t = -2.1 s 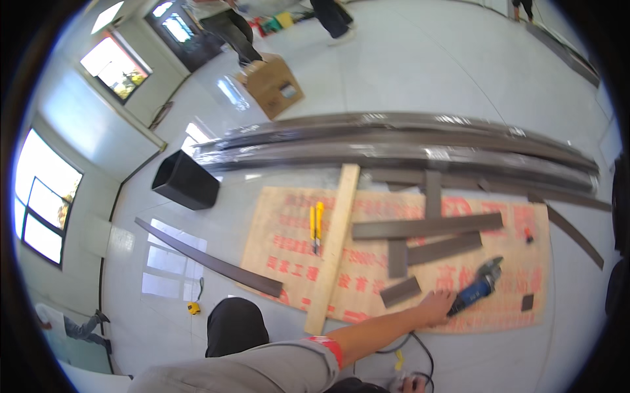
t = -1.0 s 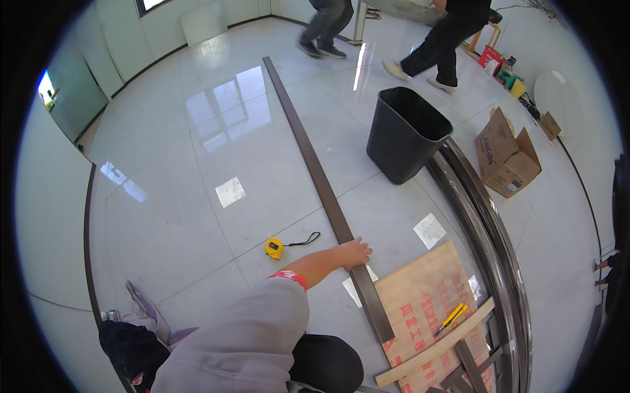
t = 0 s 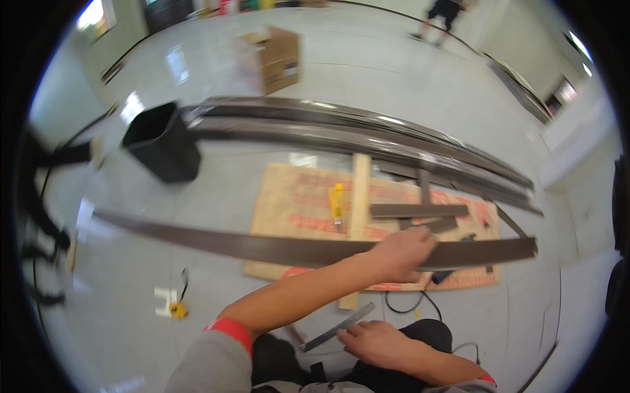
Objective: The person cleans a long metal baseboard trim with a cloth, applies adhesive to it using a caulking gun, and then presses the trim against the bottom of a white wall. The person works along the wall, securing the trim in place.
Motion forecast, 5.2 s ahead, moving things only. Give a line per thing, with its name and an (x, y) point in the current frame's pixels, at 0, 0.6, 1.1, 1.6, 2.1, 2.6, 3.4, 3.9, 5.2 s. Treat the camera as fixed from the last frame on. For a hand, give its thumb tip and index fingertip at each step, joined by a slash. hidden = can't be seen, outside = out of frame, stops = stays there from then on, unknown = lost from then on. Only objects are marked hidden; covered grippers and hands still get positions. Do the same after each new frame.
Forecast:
long brown metal baseboard trim: (315, 253) (397, 262) (432, 305) (522, 257) (547, 260) (579, 250) (578, 198) (557, 145) (494, 58)
left hand: (417, 274)/(432, 243) (456, 248)/(444, 234) (571, 280)/(553, 294) unknown
right hand: (354, 347)/(349, 338) (335, 380)/(338, 376) outside unknown

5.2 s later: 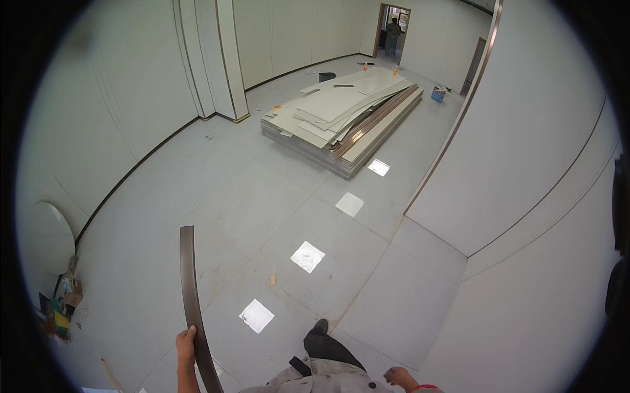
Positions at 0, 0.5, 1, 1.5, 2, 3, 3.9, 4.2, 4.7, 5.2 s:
long brown metal baseboard trim: (197, 332) (266, 199) (339, 118) (393, 99) (423, 82) (441, 70) (435, 60) (433, 57) (427, 52) (425, 48)
left hand: (193, 325)/(198, 335) (265, 194)/(265, 205) (341, 112)/(337, 120) (392, 97)/(387, 101) (422, 80)/(419, 83) (442, 69)/(440, 71) (435, 59)/(433, 61) (433, 56)/(431, 58) (428, 52)/(427, 53) (426, 48)/(424, 48)
right hand: (384, 375)/(385, 377) (410, 214)/(411, 217) (425, 210)/(425, 216) (431, 110)/(431, 112) (458, 147)/(458, 148) (466, 95)/(466, 97) (453, 74)/(452, 75) (451, 74)/(450, 75) (443, 65)/(443, 66) (433, 57)/(433, 58)

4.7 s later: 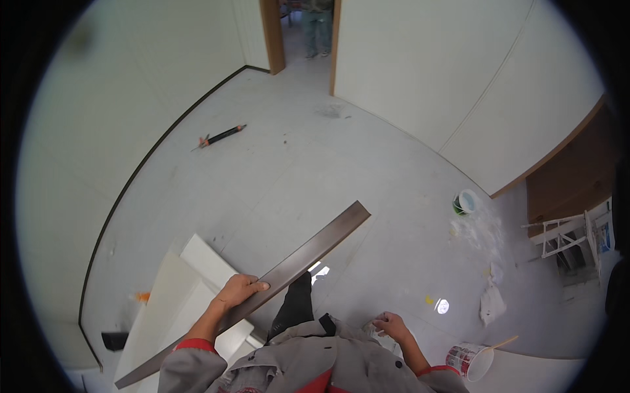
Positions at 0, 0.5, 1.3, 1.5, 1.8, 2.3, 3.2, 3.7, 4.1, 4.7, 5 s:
long brown metal baseboard trim: (258, 293) (296, 155) (349, 99) (361, 93) (374, 86) (391, 94) (388, 88) (383, 80) (379, 79) (380, 81) (394, 77)
crumpled white cloth: hidden hidden hidden hidden hidden hidden hidden hidden hidden (388, 132) (455, 87)
left hand: (266, 286)/(255, 294) (301, 153)/(285, 160) (353, 97)/(344, 101) (358, 89)/(350, 92) (368, 80)/(360, 82) (381, 85)/(374, 85) (382, 82)/(375, 83) (382, 76)/(377, 79) (381, 76)/(374, 79) (380, 79)/(374, 81) (390, 75)/(392, 76)
right hand: (373, 324)/(375, 324) (355, 212)/(354, 215) (388, 179)/(384, 184) (388, 162)/(381, 165) (390, 137)/(384, 142) (394, 140)/(396, 146) (383, 140)/(379, 144) (381, 144)/(380, 148) (382, 150)/(379, 153) (391, 131)/(392, 133) (456, 83)/(458, 90)

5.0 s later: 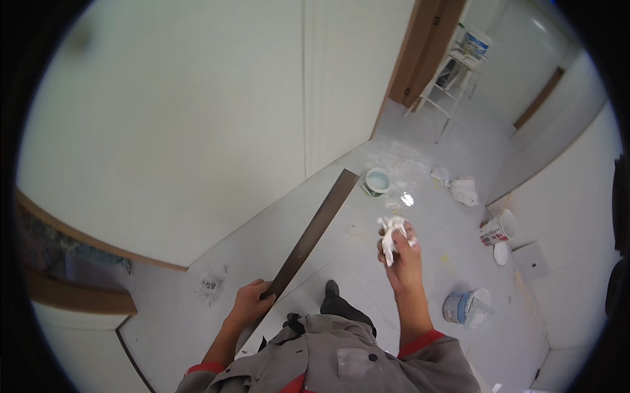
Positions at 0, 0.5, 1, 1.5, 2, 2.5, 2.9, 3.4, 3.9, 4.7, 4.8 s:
long brown metal baseboard trim: (277, 288) (320, 279) (363, 269) (362, 259) (361, 256) (349, 262) (344, 258) (342, 251) (349, 241) (349, 234) (339, 231)
crumpled white cloth: (393, 236) (406, 200) (441, 154) (426, 198) (421, 184) (408, 172) (413, 152) (398, 170) (427, 160) (443, 134) (447, 137)
left hand: (273, 297)/(271, 288) (317, 295)/(326, 269) (381, 254)/(387, 248) (379, 247)/(391, 232) (377, 246)/(388, 231) (367, 247)/(379, 234) (361, 240)/(372, 229) (356, 241)/(366, 229) (360, 233)/(372, 219) (361, 230)/(371, 221) (351, 224)/(361, 214)
right hand: (394, 234)/(391, 226) (405, 202)/(415, 192) (428, 173)/(433, 167) (413, 204)/(422, 195) (411, 190)/(416, 182) (400, 185)/(400, 180) (393, 189)/(388, 174) (391, 204)/(383, 191) (418, 170)/(427, 158) (445, 137)/(444, 131) (461, 139)/(458, 131)

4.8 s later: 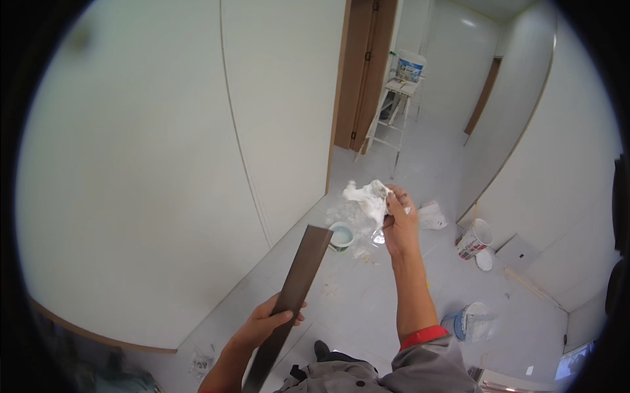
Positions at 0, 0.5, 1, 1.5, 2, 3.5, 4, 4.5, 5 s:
long brown metal baseboard trim: (282, 319) (283, 309) (285, 312) (279, 317) (273, 322) (284, 333) (266, 327) (263, 322) (265, 313)
crumpled white cloth: (371, 199) (330, 234) (320, 227) (289, 258) (377, 241) (298, 301) (360, 161) (283, 259) (342, 226)
left hand: (291, 312)/(300, 299) (293, 300)/(304, 289) (296, 304)/(306, 290) (291, 307)/(300, 295) (280, 308)/(291, 300) (294, 321)/(296, 320) (272, 320)/(277, 313) (271, 315)/(277, 307) (271, 307)/(279, 297)
right hand: (386, 197)/(383, 188) (350, 230)/(353, 218) (324, 248)/(322, 232) (308, 263)/(298, 256) (384, 237)/(384, 228) (309, 290)/(305, 287) (363, 169)/(364, 169) (295, 265)/(290, 263) (345, 209)/(341, 212)

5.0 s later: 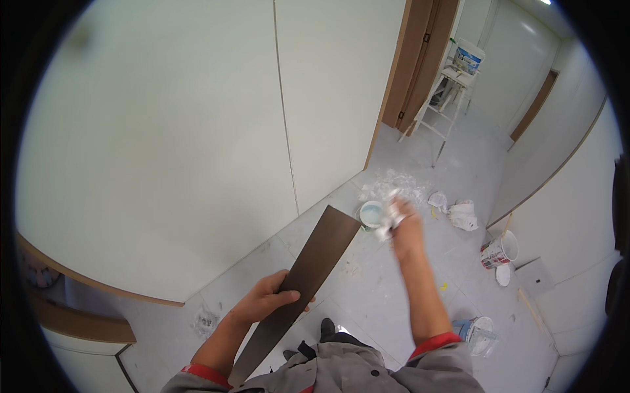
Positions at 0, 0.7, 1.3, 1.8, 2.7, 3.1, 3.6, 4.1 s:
long brown metal baseboard trim: (289, 300) (292, 293) (288, 295) (297, 292) (287, 280) (281, 286) (272, 281) (268, 283)
crumpled white cloth: (391, 216) (344, 214) (324, 218) (376, 222) (341, 275) hidden hidden hidden
left hand: (298, 295)/(308, 284) (305, 280)/(304, 276) (302, 277)/(295, 277) (303, 286)/(315, 276) (294, 274)/(299, 268) (290, 271)/(291, 270) (287, 260)/(284, 257) (278, 266)/(276, 264)
right hand: (398, 198)/(393, 200) (349, 206)/(362, 210) (333, 230)/(329, 225) (384, 210)/(377, 205) (338, 274)/(335, 274) (388, 358)/(385, 356) (376, 349)/(371, 350) (378, 354)/(369, 351)

